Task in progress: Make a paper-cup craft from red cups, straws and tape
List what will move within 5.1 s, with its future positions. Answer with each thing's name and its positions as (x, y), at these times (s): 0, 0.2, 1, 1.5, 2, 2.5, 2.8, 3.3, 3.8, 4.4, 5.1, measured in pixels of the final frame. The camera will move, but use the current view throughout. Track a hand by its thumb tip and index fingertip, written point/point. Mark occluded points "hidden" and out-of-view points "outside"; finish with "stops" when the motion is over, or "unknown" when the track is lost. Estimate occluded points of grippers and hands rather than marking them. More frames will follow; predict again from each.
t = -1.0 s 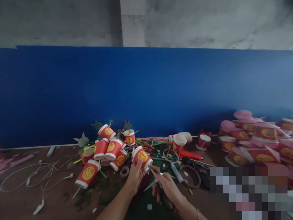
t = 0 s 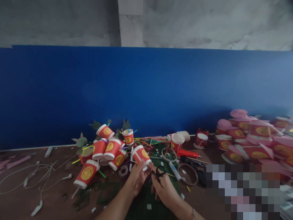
black-handled scissors: (158, 177) (159, 184) (158, 177) (156, 177) (154, 184) (159, 184) (160, 182) (160, 183) (158, 184) (160, 176) (160, 177)
right hand: (149, 174)/(147, 168) (153, 171)/(145, 171) (149, 172)/(146, 176) (156, 177)/(148, 168) (156, 182)/(147, 167) (149, 173)/(147, 179) (153, 172)/(159, 184) (155, 171)/(159, 179) (150, 169)/(146, 176) (150, 174)/(147, 173) (149, 174)/(146, 175)

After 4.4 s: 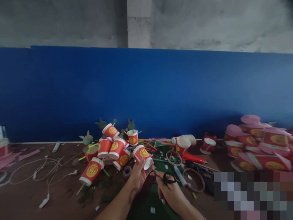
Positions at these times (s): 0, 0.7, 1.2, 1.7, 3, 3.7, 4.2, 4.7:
red paper cup: (143, 157) (144, 158) (144, 158) (145, 159) (146, 161) (142, 182) stops
black-handled scissors: (166, 180) (166, 181) (166, 182) (164, 183) (162, 194) (163, 189) stops
bunch of orange and white straws: hidden hidden hidden hidden hidden hidden (165, 145) (156, 152)
left hand: (144, 157)/(146, 159) (145, 159)/(147, 159) (145, 160)/(148, 160) (149, 162)/(149, 161) (154, 168)/(147, 160) (147, 194)/(134, 168) (144, 156)/(143, 150) (155, 153)/(157, 150)
right hand: (154, 177)/(151, 175) (153, 177)/(150, 177) (154, 175)/(150, 175) (157, 180)/(150, 174) (168, 200)/(156, 175) (163, 162)/(159, 161) (163, 143)/(162, 146) unknown

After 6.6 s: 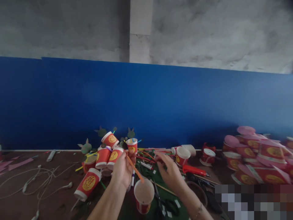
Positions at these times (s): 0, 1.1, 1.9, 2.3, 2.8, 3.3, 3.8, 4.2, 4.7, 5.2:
bunch of orange and white straws: (134, 167) (128, 169) (127, 168) stops
left hand: (128, 152)/(128, 152) (121, 150)/(121, 150) (120, 150)/(120, 150) stops
right hand: (159, 162)/(153, 154) (157, 158)/(154, 157) (154, 162)/(153, 163) (160, 161)/(159, 164) (162, 160)/(158, 161) (162, 152)/(161, 152) (162, 163)/(159, 162) (171, 164)/(168, 161) (164, 154)/(163, 154) (159, 163)/(159, 158)

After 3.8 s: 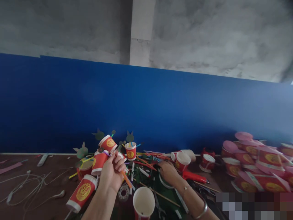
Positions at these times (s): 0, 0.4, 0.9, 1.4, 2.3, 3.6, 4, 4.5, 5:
bunch of orange and white straws: (124, 175) (124, 174) (124, 174) (124, 174) (130, 176) (143, 182) (140, 178) (146, 182) (148, 180)
left hand: (117, 154)/(117, 154) (117, 154)/(117, 154) (117, 154)/(117, 154) (118, 155)/(117, 155) (124, 155)/(128, 153) (148, 161)/(146, 160) (142, 161)/(141, 159) (154, 167)/(152, 171) (157, 183)/(153, 181)
right hand: (162, 168)/(158, 167) (171, 170)/(167, 166) (164, 159)/(162, 158) (158, 168)/(158, 163) (165, 153)/(164, 154) (145, 168)/(144, 157) (146, 173)/(142, 160) (152, 161)/(150, 167) (148, 169)/(145, 169)

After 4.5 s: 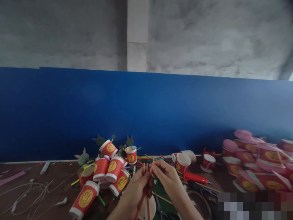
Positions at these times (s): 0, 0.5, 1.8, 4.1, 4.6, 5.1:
bunch of orange and white straws: (146, 186) (147, 184) (145, 192) (100, 179) (104, 179) (136, 184)
left hand: (153, 170)/(151, 175) (156, 187)/(153, 185) (159, 189)/(157, 189) (99, 153)/(99, 152) (106, 150)/(105, 153) (146, 167)/(145, 173)
right hand: (151, 165)/(150, 171) (147, 174)/(144, 173) (149, 173)/(144, 166) unknown

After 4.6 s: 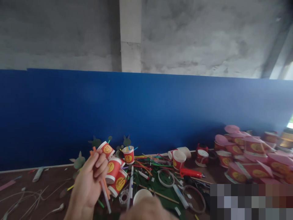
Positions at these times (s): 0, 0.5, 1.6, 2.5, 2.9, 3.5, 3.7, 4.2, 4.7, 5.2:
bunch of orange and white straws: (102, 180) (134, 183) (142, 184) (117, 166) (116, 167) (132, 170) (133, 168) (136, 170) (135, 170) (136, 172)
small clear tape roll: (125, 197) (125, 197) (125, 197) (125, 197) (122, 197) (141, 178) (143, 175) (146, 174) (147, 174) (148, 178)
left hand: (103, 151)/(102, 155) (144, 166)/(143, 171) (154, 177)/(151, 187) (126, 156)/(127, 162) (124, 155)/(125, 160) (143, 175)/(143, 169) (145, 172)/(143, 170) (147, 174)/(145, 174) (147, 174)/(145, 174) (148, 177)/(147, 178)
right hand: (128, 212)/(123, 200) (146, 165)/(139, 157) (145, 170)/(142, 172) (136, 186)/(132, 187) (129, 201)/(124, 200) (143, 171)/(142, 175) (148, 174)/(146, 177) (149, 175)/(147, 179) (149, 176)/(147, 180) (152, 179)/(149, 183)

